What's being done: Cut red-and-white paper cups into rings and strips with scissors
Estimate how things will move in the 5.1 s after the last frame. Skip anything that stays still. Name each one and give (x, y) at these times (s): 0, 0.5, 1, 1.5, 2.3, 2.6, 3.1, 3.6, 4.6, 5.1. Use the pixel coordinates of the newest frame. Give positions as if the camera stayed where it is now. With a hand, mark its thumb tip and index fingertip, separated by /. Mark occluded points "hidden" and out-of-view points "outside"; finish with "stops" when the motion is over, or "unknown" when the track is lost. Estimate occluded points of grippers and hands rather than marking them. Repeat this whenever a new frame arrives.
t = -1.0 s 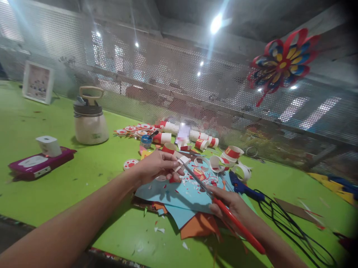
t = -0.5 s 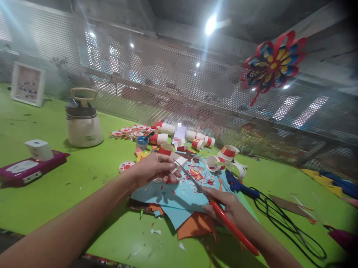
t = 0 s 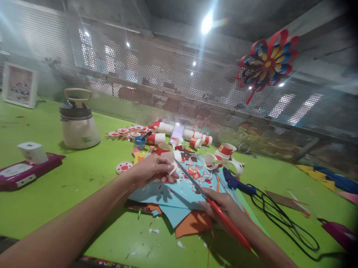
red and yellow handled scissors: (209, 201) (215, 191) (208, 196) (199, 200) (206, 197) (207, 197) (209, 201) (208, 203) (210, 198) (210, 192)
small white paper piece: (175, 161) (159, 155) (165, 162) (169, 164) (173, 151) (175, 160) (176, 166) (176, 167) (169, 164) hidden
left hand: (177, 169)/(175, 173) (163, 156)/(162, 154) (167, 167)/(167, 164) (172, 168)/(164, 169) (170, 154)/(167, 154) (177, 164)/(171, 165) (179, 171)/(178, 175) (177, 172)/(177, 176) (171, 165)/(171, 167) (143, 143)/(144, 141)
right hand: (198, 203)/(194, 200) (204, 190)/(203, 188) (208, 198)/(202, 191) (206, 207)/(198, 195) (208, 210)/(200, 192) (205, 207)/(196, 196) (207, 209)/(195, 196) (207, 211)/(195, 202) (210, 204)/(200, 199) (208, 198)/(201, 189)

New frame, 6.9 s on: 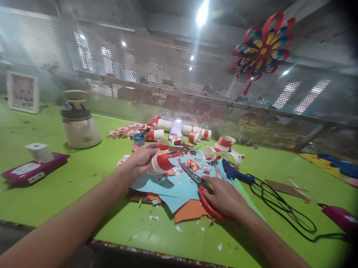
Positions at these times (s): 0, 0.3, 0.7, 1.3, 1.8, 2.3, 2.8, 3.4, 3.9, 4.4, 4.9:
red and yellow handled scissors: (201, 185) (202, 189) (208, 184) (212, 169) (219, 162) (218, 164) (217, 164) (204, 176) (207, 181) (210, 181) (211, 182)
red-and-white paper cup section: (162, 162) (163, 161) (155, 145) (186, 172) (196, 169) (190, 176) (191, 175) (171, 143) (170, 146) stops
left hand: (162, 151)/(161, 143) (161, 151)/(160, 144) (151, 137)/(150, 133) (186, 158)/(189, 158) (195, 170)/(196, 166) (196, 174)/(197, 176) (195, 179)/(194, 187) (173, 143)/(177, 138) (169, 148)/(173, 138) stops
right hand: (203, 188)/(201, 180) (203, 190)/(200, 182) (206, 187)/(203, 181) (200, 170)/(198, 165) (204, 163)/(204, 157) (204, 165)/(206, 160) (204, 165)/(206, 158) (201, 170)/(197, 183) (209, 180)/(199, 188) (207, 184)/(203, 193) (207, 185)/(198, 188)

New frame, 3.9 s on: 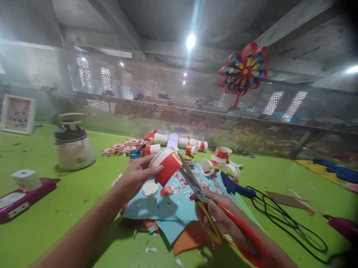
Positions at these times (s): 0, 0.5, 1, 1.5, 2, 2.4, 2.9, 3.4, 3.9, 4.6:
red and yellow handled scissors: (206, 203) (208, 203) (209, 204) (210, 205) (209, 205) (210, 203) (199, 207) (197, 206) (215, 212) (217, 187)
red-and-white paper cup section: (166, 166) (168, 168) (168, 168) (168, 168) (168, 169) (170, 160) (170, 160) (163, 156) (156, 155) (190, 194)
left hand: (165, 168)/(169, 157) (165, 170)/(171, 156) (165, 170)/(171, 156) (166, 171)/(171, 156) (164, 171)/(170, 157) (161, 156)/(163, 155) (170, 163)/(167, 161) (161, 158)/(160, 148) (146, 152)/(152, 142) (185, 180)/(192, 183)
right hand: (207, 202)/(198, 210) (206, 207)/(202, 217) (206, 209)/(197, 210) (203, 208)/(201, 216) (203, 207)/(197, 212) (210, 197)/(195, 204) (197, 202)/(185, 206) (198, 202)/(176, 211) (225, 210)/(207, 223) (198, 196)/(200, 182)

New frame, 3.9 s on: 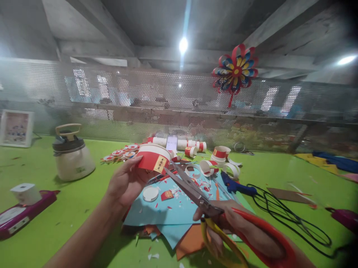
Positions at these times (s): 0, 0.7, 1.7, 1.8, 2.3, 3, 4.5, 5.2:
red and yellow handled scissors: (213, 212) (214, 188) (201, 206) (200, 207) (199, 206) (196, 206) (198, 207) (199, 208)
red-and-white paper cup section: (153, 159) (188, 197) (152, 160) (155, 162) (161, 166) (166, 172) (167, 172) (164, 168)
left hand: (143, 158)/(149, 147) (183, 182)/(189, 185) (150, 160)/(151, 157) (153, 161)/(154, 158) (161, 165)/(162, 162) (167, 170)/(169, 170) (171, 173)/(174, 170) (157, 163)/(164, 165)
right hand: (222, 209)/(205, 225) (195, 198)/(197, 184) (199, 217)/(199, 221) (199, 214)/(198, 223) (197, 215)/(197, 223) (197, 205)/(186, 207) (197, 203)/(188, 215) (194, 207)/(193, 220)

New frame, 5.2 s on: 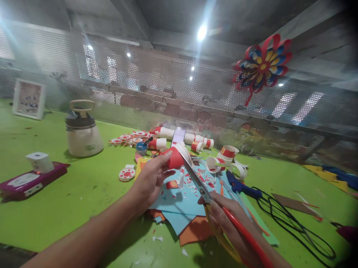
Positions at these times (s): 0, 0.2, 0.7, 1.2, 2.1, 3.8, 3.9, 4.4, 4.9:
red-and-white paper cup section: (177, 157) (176, 157) (178, 160) (181, 163) (180, 165) (183, 170) stops
left hand: (172, 152)/(177, 154) (175, 154)/(176, 153) (180, 156)/(183, 157) (186, 164)/(189, 162) (181, 157)/(186, 157) (188, 163)/(192, 163) stops

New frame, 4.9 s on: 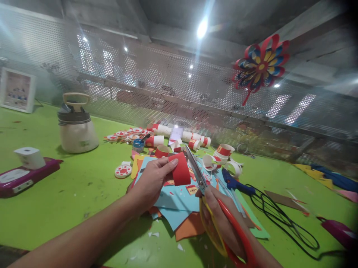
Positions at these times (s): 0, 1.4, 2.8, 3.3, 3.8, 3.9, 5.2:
red and yellow handled scissors: hidden (232, 188) (214, 201) (211, 200) (210, 199) (209, 198) (206, 198)
red-and-white paper cup section: (180, 169) (197, 184) (178, 162) (177, 163) (177, 162) (177, 162) (180, 165)
left hand: (185, 161)/(189, 161) (192, 175)/(193, 168) (185, 163)/(183, 158) (185, 164)/(183, 160) (184, 164)/(182, 162) (184, 165)/(182, 162) (188, 167)/(186, 168)

